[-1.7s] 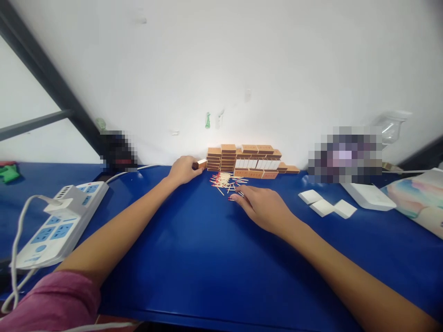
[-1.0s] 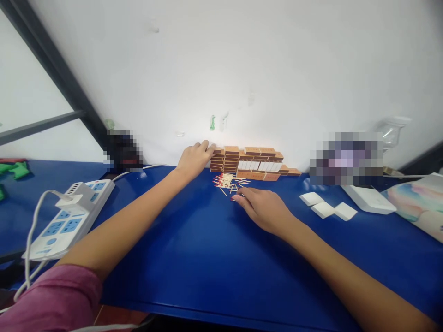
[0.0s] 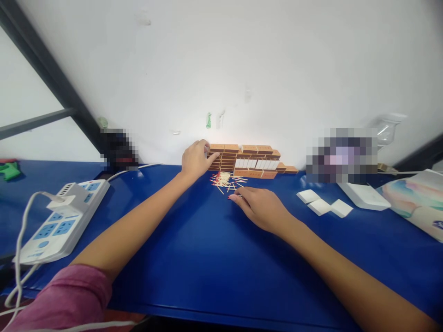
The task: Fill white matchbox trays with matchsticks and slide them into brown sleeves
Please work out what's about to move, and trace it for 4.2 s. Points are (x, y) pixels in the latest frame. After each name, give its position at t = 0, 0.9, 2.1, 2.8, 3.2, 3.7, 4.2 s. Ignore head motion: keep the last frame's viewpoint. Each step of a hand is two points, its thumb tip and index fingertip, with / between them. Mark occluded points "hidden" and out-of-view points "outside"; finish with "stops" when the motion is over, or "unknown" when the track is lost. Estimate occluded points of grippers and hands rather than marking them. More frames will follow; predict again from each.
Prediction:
left hand: (217, 154)/(210, 148) (218, 157)/(207, 159) (220, 161)/(207, 164) (220, 153)/(207, 158) (229, 152)/(222, 144) (233, 152)/(238, 149) (218, 190)/(216, 186)

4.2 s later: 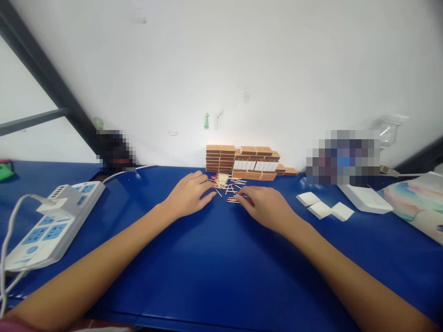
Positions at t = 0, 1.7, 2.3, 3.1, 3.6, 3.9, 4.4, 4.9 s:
white matchbox tray: (308, 198) (263, 193) (229, 219) (223, 220) (224, 220) (224, 219) stops
red-tipped matchstick: hidden (254, 209) (253, 209) (252, 209) (225, 225) (225, 225) (225, 225) hidden
small bunch of matchsticks: (233, 200) (233, 200) (233, 200) (233, 200) (233, 200) (232, 199) (233, 204) (224, 219)
left hand: (215, 192)/(214, 188) (217, 216)/(218, 209) (224, 231)/(219, 215) (221, 230)/(217, 217) (222, 230)/(219, 218) (222, 229)/(219, 217) (221, 228)/(219, 216) (221, 225)/(218, 215)
right hand: (237, 196)/(243, 201) (256, 194)/(262, 190) (230, 212)/(231, 216) (253, 206)/(258, 209) (231, 211)/(234, 215) (236, 201)/(238, 201) (239, 202)/(241, 206) (229, 215)/(231, 217)

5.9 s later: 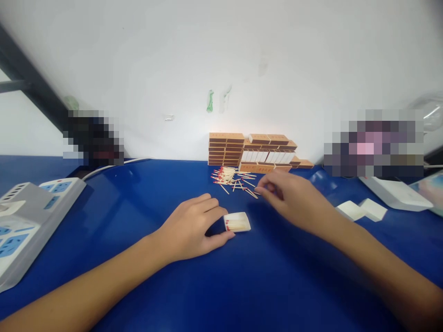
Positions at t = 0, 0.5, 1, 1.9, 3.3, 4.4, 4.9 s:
white matchbox tray: (237, 222) (237, 222) (237, 222) (235, 222) (235, 221) (234, 216) (232, 210)
red-tipped matchstick: (258, 193) (260, 193) (252, 191) (234, 221) hidden hidden hidden
small bunch of matchsticks: (251, 193) (251, 193) (248, 190) (233, 223) hidden hidden hidden
small bunch of matchsticks: hidden hidden hidden hidden (244, 187) (244, 191) (239, 197)
left hand: (233, 233)/(229, 217) (233, 233)/(227, 218) (233, 234)/(228, 218) (232, 233)/(227, 218) (234, 232)/(227, 218) (230, 226)/(226, 212) (228, 220)/(224, 207)
right hand: (258, 190)/(261, 195) (264, 193)/(269, 198) (250, 192)/(257, 195) (238, 218)/(240, 222) (251, 189)/(253, 193) (253, 189)/(254, 195) (247, 196)/(249, 202)

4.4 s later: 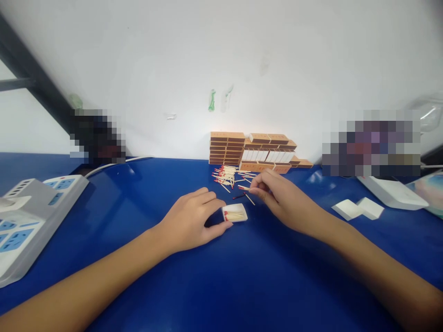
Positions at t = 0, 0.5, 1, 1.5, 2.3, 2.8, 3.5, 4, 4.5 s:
small bunch of matchsticks: (244, 188) (239, 194) (233, 209) (234, 214) hidden hidden hidden hidden hidden
red-tipped matchstick: (250, 199) (244, 200) (239, 200) (235, 200) (236, 217) (236, 218) (236, 216) hidden hidden
right hand: (253, 187)/(254, 193) (247, 193)/(249, 200) (241, 208)/(242, 211) (243, 202)/(245, 205) (244, 215)/(240, 221) (237, 213)/(233, 218) (246, 198)/(246, 202) (247, 200)/(245, 203) (250, 196)/(249, 201)

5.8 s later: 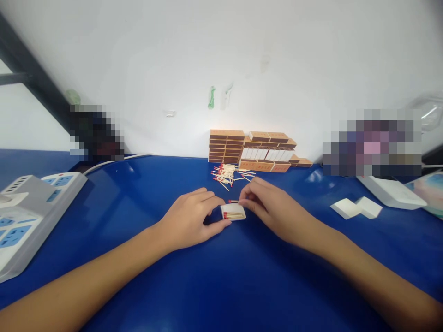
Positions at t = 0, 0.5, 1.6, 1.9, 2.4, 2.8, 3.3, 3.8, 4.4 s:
dark matchstick: (234, 201) (236, 218) hidden hidden hidden hidden hidden hidden hidden
red-tipped matchstick: (246, 179) (246, 181) (236, 185) (244, 187) (233, 214) hidden hidden hidden hidden
red-tipped matchstick: hidden hidden hidden (238, 182) (239, 185) (244, 191) (233, 210) (234, 213) hidden
right hand: (242, 201)/(243, 206) (254, 181)/(256, 184) (240, 188)/(242, 189) (250, 184)/(253, 188) (245, 190)/(241, 193) (248, 188)/(251, 192) (239, 201)/(239, 204) (252, 173)/(252, 174) (253, 177)/(256, 181)

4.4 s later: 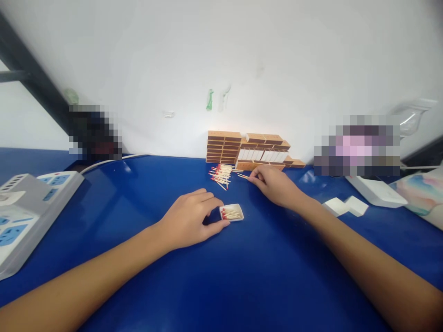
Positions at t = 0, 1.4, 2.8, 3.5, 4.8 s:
red-tipped matchstick: (244, 176) (226, 210) (230, 206) (229, 208) hidden
red-tipped matchstick: hidden (241, 174) (241, 174) (241, 174) (227, 207)
right hand: (250, 178)/(252, 181) (227, 214)/(229, 219) (230, 198)/(232, 203) (237, 190)/(237, 194) (232, 206)/(233, 210)

